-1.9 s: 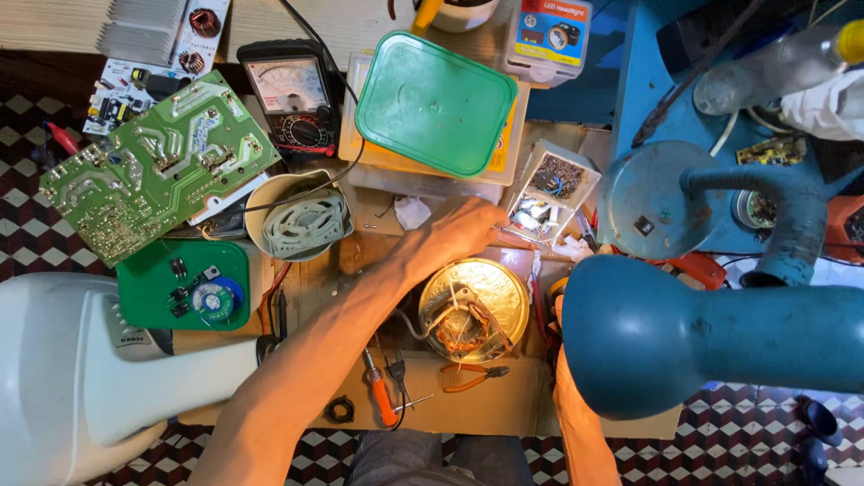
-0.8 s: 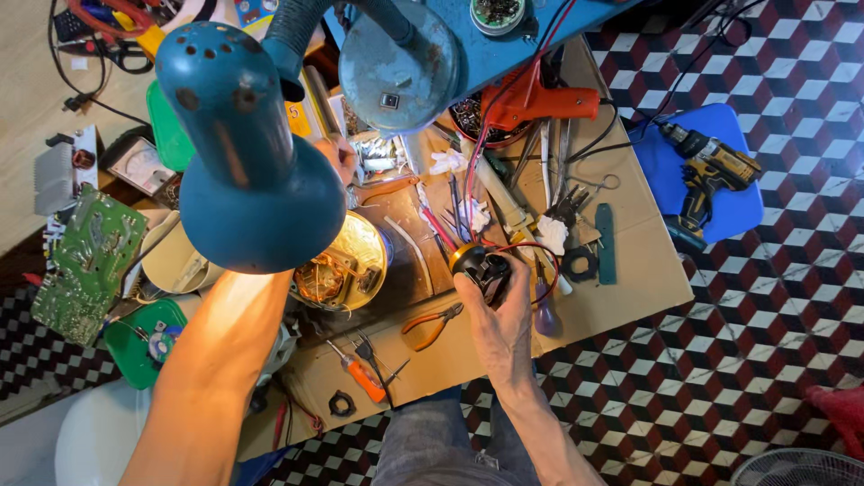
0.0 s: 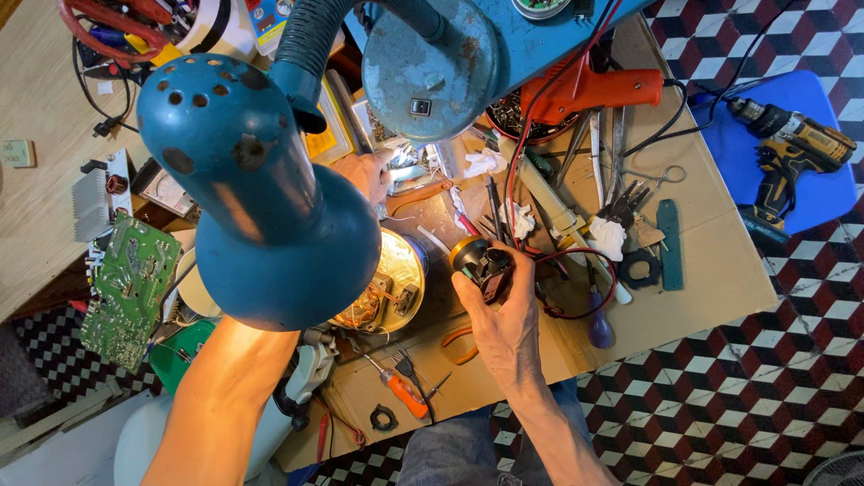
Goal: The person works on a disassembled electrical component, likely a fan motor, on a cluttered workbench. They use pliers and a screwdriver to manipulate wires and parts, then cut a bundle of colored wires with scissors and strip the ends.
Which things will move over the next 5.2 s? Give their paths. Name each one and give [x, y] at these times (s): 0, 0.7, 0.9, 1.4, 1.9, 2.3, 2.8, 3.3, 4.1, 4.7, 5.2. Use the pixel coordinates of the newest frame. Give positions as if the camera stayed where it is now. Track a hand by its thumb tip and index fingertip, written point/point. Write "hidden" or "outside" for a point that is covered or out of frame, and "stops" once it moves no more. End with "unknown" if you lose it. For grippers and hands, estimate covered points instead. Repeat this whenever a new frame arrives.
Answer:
round black device with gold rim: [482, 266] [479, 262] [479, 261] [484, 257] [483, 262] [487, 282] [462, 311] [447, 327] hidden hidden hidden
short thin insulating sleeve: hidden hidden hidden [397, 173] [403, 178] [390, 273] [372, 401] [368, 401] [328, 340] [317, 297] [328, 288]
left hand: [388, 174]/[390, 150] [395, 173]/[389, 163] [393, 174]/[385, 161] [397, 175]/[401, 161] [394, 178]/[391, 172] [287, 219]/[288, 202] [361, 410]/[373, 387] [357, 407]/[372, 390] [317, 351]/[336, 344] [313, 308]/[305, 288] [323, 291]/[320, 277]
right hand: [459, 280]/[490, 249] [459, 273]/[489, 246] [460, 271]/[490, 245] [464, 268]/[492, 245] [462, 273]/[490, 248] [481, 282]/[490, 270] [449, 318]/[465, 295] [428, 339]/[454, 307] [340, 357]/[345, 339] [331, 317]/[336, 305] [336, 306]/[339, 296]

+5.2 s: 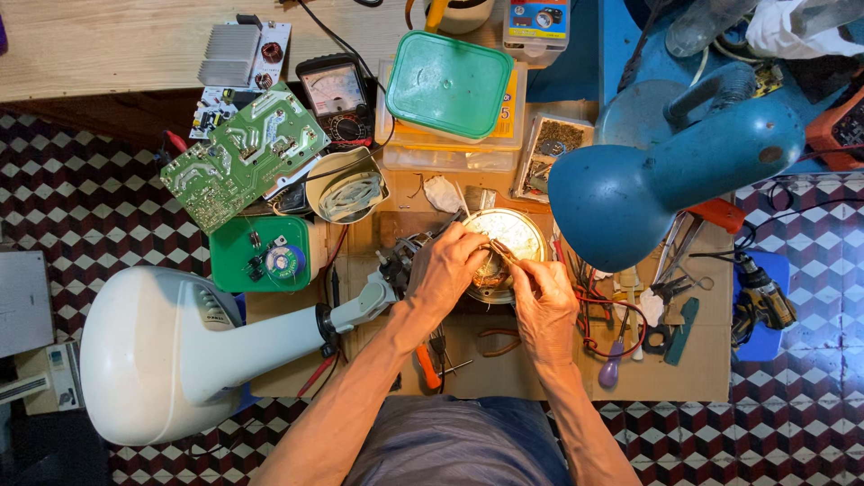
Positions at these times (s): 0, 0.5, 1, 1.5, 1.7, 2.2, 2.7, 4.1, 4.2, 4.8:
right hand: [515, 270]/[520, 262] [515, 266]/[520, 262] [517, 265]/[521, 261] [511, 265]/[514, 259] [512, 264]/[514, 258] [513, 261]/[516, 256] [502, 256]/[506, 248] [508, 263]/[515, 255] stops

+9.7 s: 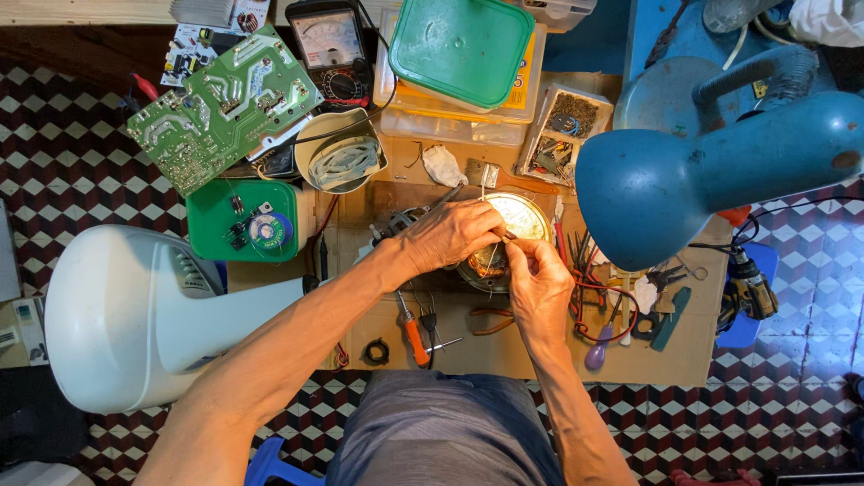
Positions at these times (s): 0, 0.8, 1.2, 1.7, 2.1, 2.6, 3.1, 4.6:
short thin insulating sleeve: [506, 236] [503, 239] [502, 237] [503, 234] [505, 235] [507, 234] [509, 230] [552, 328]
left hand: [498, 243]/[494, 230] [494, 246]/[492, 233] [494, 244]/[493, 231] [491, 236]/[496, 224] [491, 236]/[496, 223] [494, 237]/[498, 224] [494, 233]/[498, 221] [525, 322]/[526, 292]
right hand: [511, 246]/[514, 245] [505, 249]/[510, 242] [507, 250]/[513, 241] [509, 248]/[516, 238] [512, 249]/[520, 243] [514, 249]/[520, 241] [516, 241]/[521, 237] [565, 342]/[550, 338]

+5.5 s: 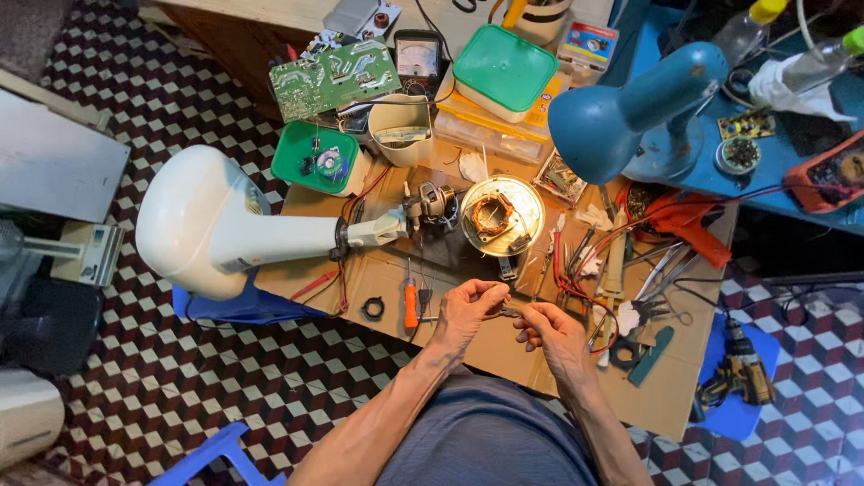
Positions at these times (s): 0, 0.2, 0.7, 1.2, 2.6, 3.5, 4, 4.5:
small divided plastic parts box: [559, 177] [559, 177] [559, 177] [572, 176] [590, 272] [586, 261] [598, 294] [603, 301]
short thin insulating sleeve: [509, 308] [534, 304] hidden hidden hidden hidden hidden hidden
left hand: [503, 289]/[505, 290] [519, 296]/[513, 301] [503, 320]/[504, 328] [474, 319]/[485, 329] [555, 325]/[554, 321] [544, 296]/[540, 287] [555, 295]/[546, 277] [582, 291]/[578, 279]
right hand: [530, 309]/[519, 312] [552, 314]/[543, 319] [586, 204]/[582, 213] [580, 175]/[580, 182] [608, 299]/[609, 307] [622, 257]/[635, 249] [612, 319]/[640, 302] [616, 317]/[642, 310]

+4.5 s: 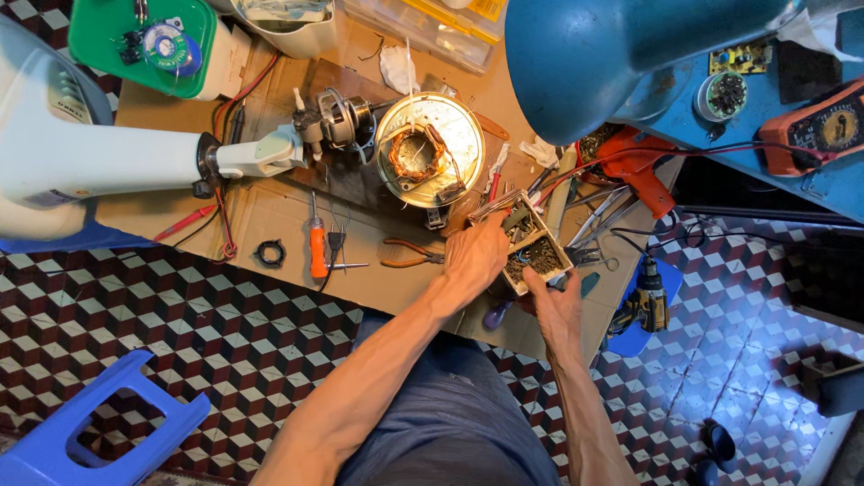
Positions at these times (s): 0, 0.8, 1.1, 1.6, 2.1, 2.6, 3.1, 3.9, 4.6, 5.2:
left hand: [498, 234]/[498, 219] [496, 260]/[506, 234] [500, 274]/[496, 241] [502, 261]/[492, 241] [519, 273]/[509, 233] [504, 253]/[488, 228] [493, 260]/[477, 227] [520, 276]/[506, 237] [488, 263]/[489, 242] [469, 259]/[486, 232]

